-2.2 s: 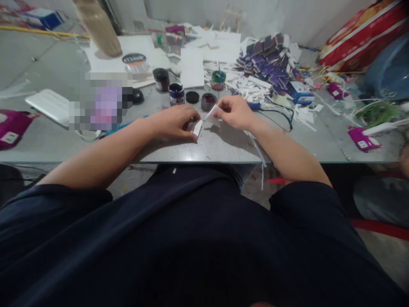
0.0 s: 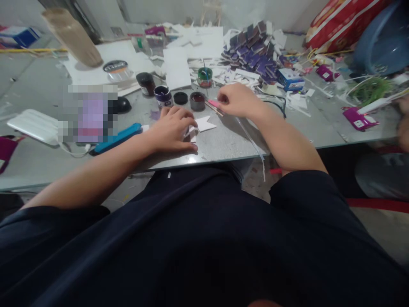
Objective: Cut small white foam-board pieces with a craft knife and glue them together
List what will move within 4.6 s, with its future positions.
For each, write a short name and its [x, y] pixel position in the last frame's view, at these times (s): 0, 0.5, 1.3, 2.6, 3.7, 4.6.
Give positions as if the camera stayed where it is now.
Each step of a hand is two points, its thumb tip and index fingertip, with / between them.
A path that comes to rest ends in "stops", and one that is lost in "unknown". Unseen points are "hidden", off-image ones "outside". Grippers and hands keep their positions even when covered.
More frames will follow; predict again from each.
pink craft knife: [215, 103] [214, 102] hidden [221, 150] [234, 159] [218, 162]
left hand: [195, 147]/[196, 130] [201, 155]/[203, 145] [205, 167]/[214, 148] [204, 161]/[212, 144] [206, 162]/[202, 163] unknown

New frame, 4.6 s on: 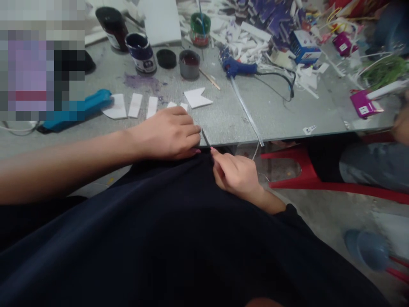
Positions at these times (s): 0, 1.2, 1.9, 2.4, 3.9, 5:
pink craft knife: [211, 148] [233, 132] [235, 121] [231, 122] [221, 145] [219, 144]
small white foam-board strip: hidden [182, 119] [178, 109] [175, 95] [184, 128] [183, 126]
right hand: [218, 159]/[206, 149] [237, 138]/[230, 132] [238, 130]/[237, 120] [233, 132]/[231, 122] [226, 150]/[217, 147] [223, 148]/[215, 153]

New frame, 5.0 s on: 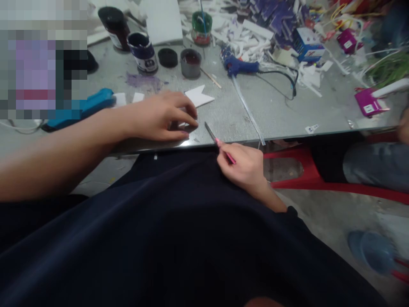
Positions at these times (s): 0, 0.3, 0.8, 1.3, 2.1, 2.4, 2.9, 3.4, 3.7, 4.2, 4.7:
pink craft knife: [219, 143] [245, 122] [234, 96] [232, 105] stops
blue hot glue gun: [237, 65] [237, 65] [237, 65] [237, 65] hidden hidden [231, 67] [230, 67] [240, 53] [251, 25] [263, 6]
small white foam-board strip: [184, 125] [183, 116] [179, 101] [178, 98] [188, 102] [188, 102] [182, 99] [185, 100] [186, 101] [185, 104] [182, 104]
left hand: [189, 133]/[196, 133] [184, 130]/[191, 108] [185, 114]/[185, 89] [186, 109]/[184, 84] [189, 112]/[187, 92] [189, 113]/[186, 92] [192, 112]/[189, 92] [190, 111]/[190, 92] [193, 112]/[192, 94] [183, 115]/[190, 104] [180, 82]/[183, 77]
right hand: [224, 147]/[216, 152] [246, 131]/[242, 127] [234, 104]/[231, 101] [217, 102]/[212, 87] [202, 114]/[207, 95] [205, 89]/[216, 82] [245, 77]/[244, 68] [239, 79]/[237, 68] [251, 60]/[244, 54] [259, 39]/[252, 42] [253, 26]/[260, 35]

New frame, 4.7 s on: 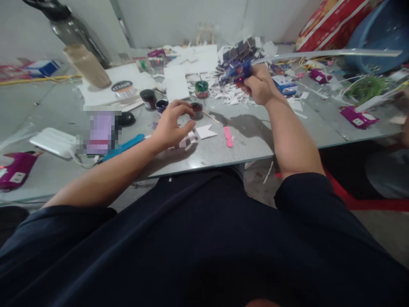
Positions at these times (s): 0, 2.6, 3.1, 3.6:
left hand: [190, 122]/[192, 119] [193, 143]/[197, 136] [192, 143]/[197, 141] [193, 142]/[198, 141]

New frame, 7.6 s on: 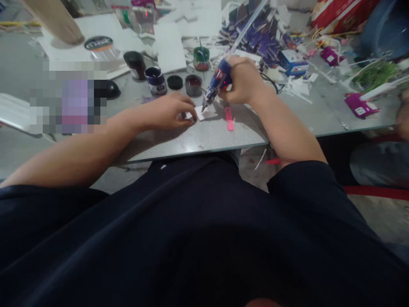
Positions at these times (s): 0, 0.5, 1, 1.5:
left hand: [193, 122]/[196, 123] [192, 122]/[196, 121] [192, 121]/[195, 117] [191, 123]/[193, 110]
right hand: [219, 94]/[216, 85] [222, 92]/[218, 82] [219, 92]/[215, 82] [223, 89]/[216, 74]

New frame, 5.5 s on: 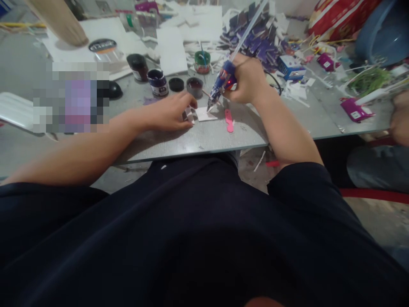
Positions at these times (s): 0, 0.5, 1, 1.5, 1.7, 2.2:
blue hot glue gun: [223, 80] [227, 82] [230, 83] [233, 84] [231, 90] [227, 89]
left hand: [191, 124]/[195, 109] [191, 125]/[196, 115] [191, 124]/[198, 115] [191, 124]/[199, 109] [189, 124]/[199, 108] [190, 116]/[195, 97]

